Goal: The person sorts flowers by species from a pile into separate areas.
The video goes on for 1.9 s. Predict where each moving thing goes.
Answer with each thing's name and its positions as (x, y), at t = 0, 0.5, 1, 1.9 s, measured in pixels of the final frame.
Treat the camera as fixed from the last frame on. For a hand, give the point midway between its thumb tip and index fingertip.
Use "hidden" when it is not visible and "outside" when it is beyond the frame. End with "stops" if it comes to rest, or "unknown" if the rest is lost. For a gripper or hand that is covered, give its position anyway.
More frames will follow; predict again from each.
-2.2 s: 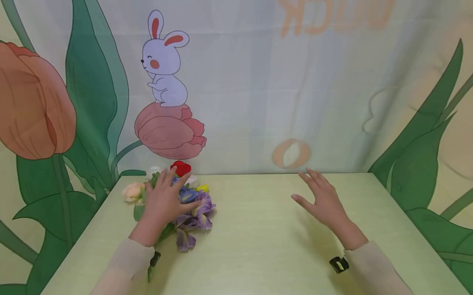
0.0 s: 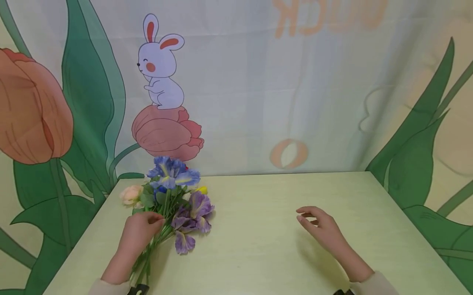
blue iris: (171, 175) (206, 160) (228, 156) (236, 157)
left hand: (171, 215) (205, 204) (229, 199) (239, 199)
right hand: (292, 208) (266, 206) (244, 210) (240, 213)

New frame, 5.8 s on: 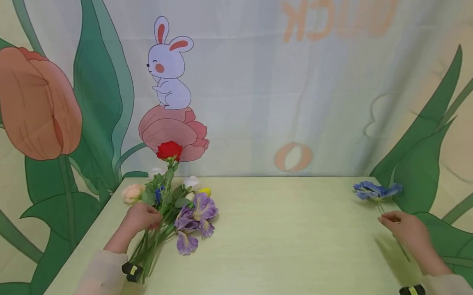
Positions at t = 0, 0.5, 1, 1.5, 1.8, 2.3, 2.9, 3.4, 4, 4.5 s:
red rose: hidden (174, 117) (207, 104) (228, 107) (232, 109) (234, 112) (260, 137) (286, 158) (308, 174) (307, 178)
right hand: (369, 210) (311, 192) (266, 195) (243, 199) (240, 201) (243, 201) (276, 213) (306, 224) (327, 233) (325, 236)

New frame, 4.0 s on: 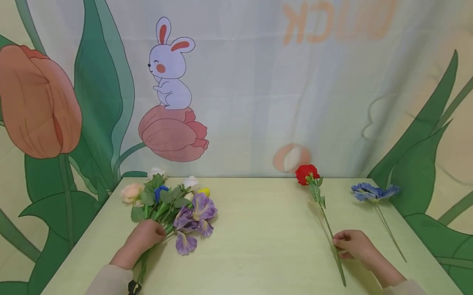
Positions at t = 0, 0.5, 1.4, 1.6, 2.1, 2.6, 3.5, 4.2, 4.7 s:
purple iris: (205, 211) (204, 211) (198, 180) (194, 169) (194, 150) (214, 146) (236, 150) (239, 148) (287, 135)
left hand: (171, 230) (170, 233) (174, 215) (176, 207) (187, 195) (211, 192) (240, 197) (242, 196) (202, 211)
right hand: (325, 233) (323, 237) (324, 234) (325, 234) (321, 213) (284, 204) (242, 216) (246, 213) (298, 201)

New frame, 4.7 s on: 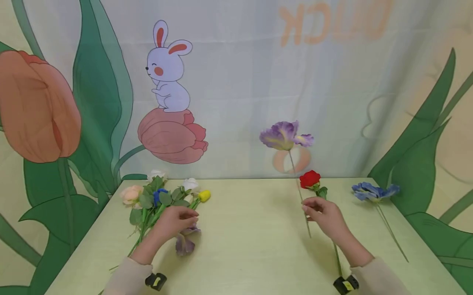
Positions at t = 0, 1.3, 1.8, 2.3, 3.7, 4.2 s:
purple iris: (285, 136) hidden hidden (374, 178) stops
purple iris: (186, 238) (186, 238) (183, 230) (186, 229) (195, 175) (214, 175)
left hand: (202, 213) (175, 229) (171, 229) (174, 226) (200, 191) (222, 191)

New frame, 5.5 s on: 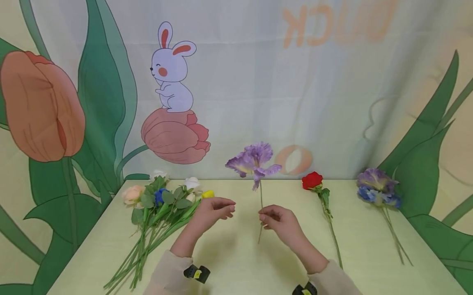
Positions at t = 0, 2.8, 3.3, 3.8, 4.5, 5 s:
purple iris: (253, 162) (368, 188) stops
white rose: (192, 183) (192, 182) (191, 174) (200, 146) (233, 127) (229, 129)
left hand: (234, 201) (165, 223) (167, 219) (184, 205) (234, 201) (240, 201)
right hand: (259, 210) (383, 225) (376, 209) (323, 201) (246, 212) (241, 213)

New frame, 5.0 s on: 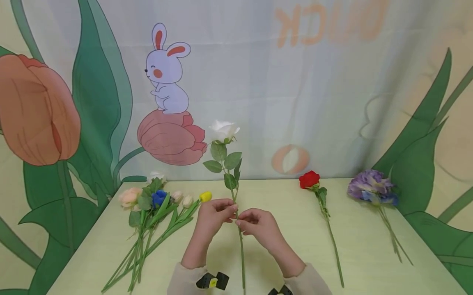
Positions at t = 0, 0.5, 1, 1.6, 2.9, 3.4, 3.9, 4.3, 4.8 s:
white rose: (225, 129) (234, 129) (257, 148) (290, 170) (306, 188) stops
yellow tulip: (205, 196) (205, 196) (205, 196) (205, 196) (205, 189) (203, 157) (208, 136) (220, 135) (243, 142)
left hand: (236, 201) (238, 199) (204, 213) (172, 222) (166, 228) (172, 214) (194, 208) (213, 211) (240, 218)
right hand: (237, 214) (243, 212) (276, 223) (306, 239) (321, 249) (321, 248) (297, 225) (274, 222) (246, 210)

